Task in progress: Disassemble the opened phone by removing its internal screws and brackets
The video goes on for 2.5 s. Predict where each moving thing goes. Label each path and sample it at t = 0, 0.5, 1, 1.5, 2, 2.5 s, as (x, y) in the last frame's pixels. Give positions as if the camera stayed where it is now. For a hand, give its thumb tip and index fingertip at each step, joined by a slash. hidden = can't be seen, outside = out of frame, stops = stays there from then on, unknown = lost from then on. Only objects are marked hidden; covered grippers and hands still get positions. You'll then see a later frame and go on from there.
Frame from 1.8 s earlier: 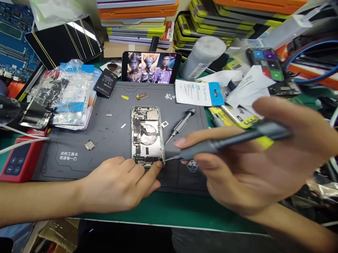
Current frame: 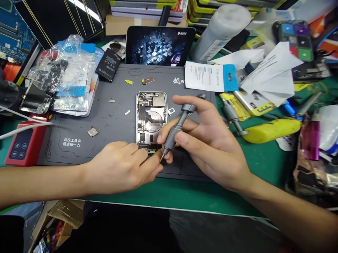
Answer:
left hand: (160, 166)/(155, 156) (159, 168)/(155, 158) (160, 169)/(154, 158) (159, 172)/(160, 153) stops
right hand: (176, 133)/(175, 102) (176, 132)/(177, 102) (175, 134)/(174, 104) (180, 126)/(178, 97) (178, 126)/(181, 96) (175, 130)/(178, 97)

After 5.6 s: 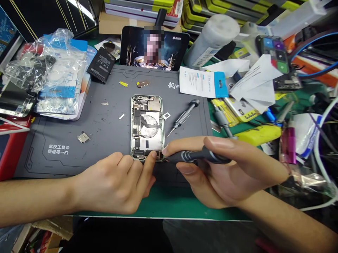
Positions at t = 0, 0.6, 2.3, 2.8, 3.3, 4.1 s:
dark gray precision screwdriver: hidden hidden hidden (192, 165) (193, 156) (195, 143)

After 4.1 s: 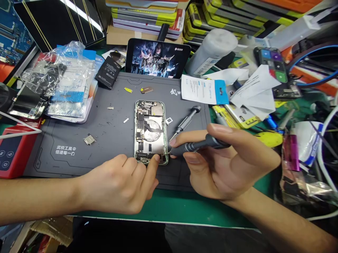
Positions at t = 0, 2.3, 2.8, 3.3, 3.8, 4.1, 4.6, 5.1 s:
dark gray precision screwdriver: (198, 146) hidden (208, 146) (209, 148) (208, 149) (210, 150) (215, 154) (205, 150)
small square metal bracket: (89, 139) (89, 139) (89, 139) (87, 144) (84, 150) (120, 169) (122, 162) (123, 163)
left hand: (154, 181)/(158, 158) (155, 182)/(156, 158) (154, 184)/(155, 158) (93, 142)/(91, 136) (87, 154)/(87, 152) (110, 166)/(112, 151) (128, 170)/(118, 160) (121, 167)/(120, 159)

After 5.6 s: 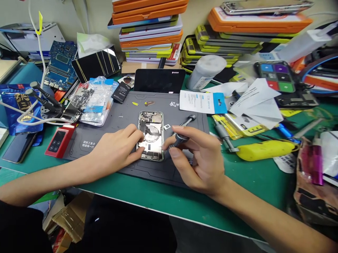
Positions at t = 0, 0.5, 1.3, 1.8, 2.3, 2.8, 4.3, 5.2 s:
dark gray precision screwdriver: (177, 142) (178, 141) (159, 152) (157, 153) (154, 153) (154, 154) (199, 122) (197, 123)
silver-gray fluted precision screwdriver: (185, 124) (185, 124) (185, 124) (185, 124) (185, 124) (185, 124) (185, 124) (178, 129)
left hand: (140, 146)/(138, 142) (139, 147)/(138, 142) (131, 154)/(141, 145) (133, 157)/(140, 146) (133, 157)/(140, 148) (134, 155)/(139, 146) (130, 154)/(140, 146) (133, 157)/(139, 146)
right hand: (169, 151)/(174, 127) (169, 152)/(175, 125) (160, 148)/(150, 144) (160, 146)/(147, 144) (159, 146)/(146, 144) (159, 147)/(145, 144) (193, 119)/(201, 93) (178, 123)/(181, 119)

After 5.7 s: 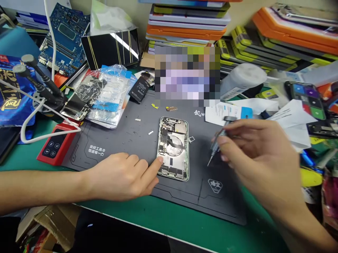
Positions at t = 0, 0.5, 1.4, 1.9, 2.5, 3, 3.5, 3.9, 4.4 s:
silver-gray fluted precision screwdriver: (218, 142) (189, 159) (147, 153) (188, 147) (182, 150) stops
left hand: (154, 178)/(160, 159) (152, 177)/(159, 158) (152, 174)/(150, 166) (154, 174)/(160, 158) (156, 175)/(158, 159) (155, 173)/(158, 160) (155, 173)/(158, 160) (154, 173)/(160, 158) (154, 173)/(160, 158)
right hand: (213, 137)/(227, 132) (189, 165)/(198, 169) (161, 160)/(153, 166) (197, 142)/(201, 115) (176, 155)/(192, 123) stops

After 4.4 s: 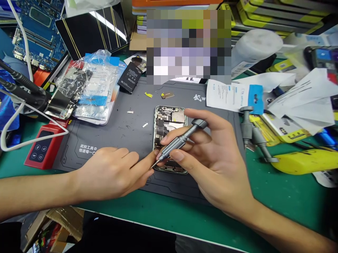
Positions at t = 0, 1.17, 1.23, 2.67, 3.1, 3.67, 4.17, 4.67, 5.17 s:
silver-gray fluted precision screwdriver: (178, 143) hidden hidden hidden (189, 154) (191, 153) (190, 154) (237, 119) (228, 113)

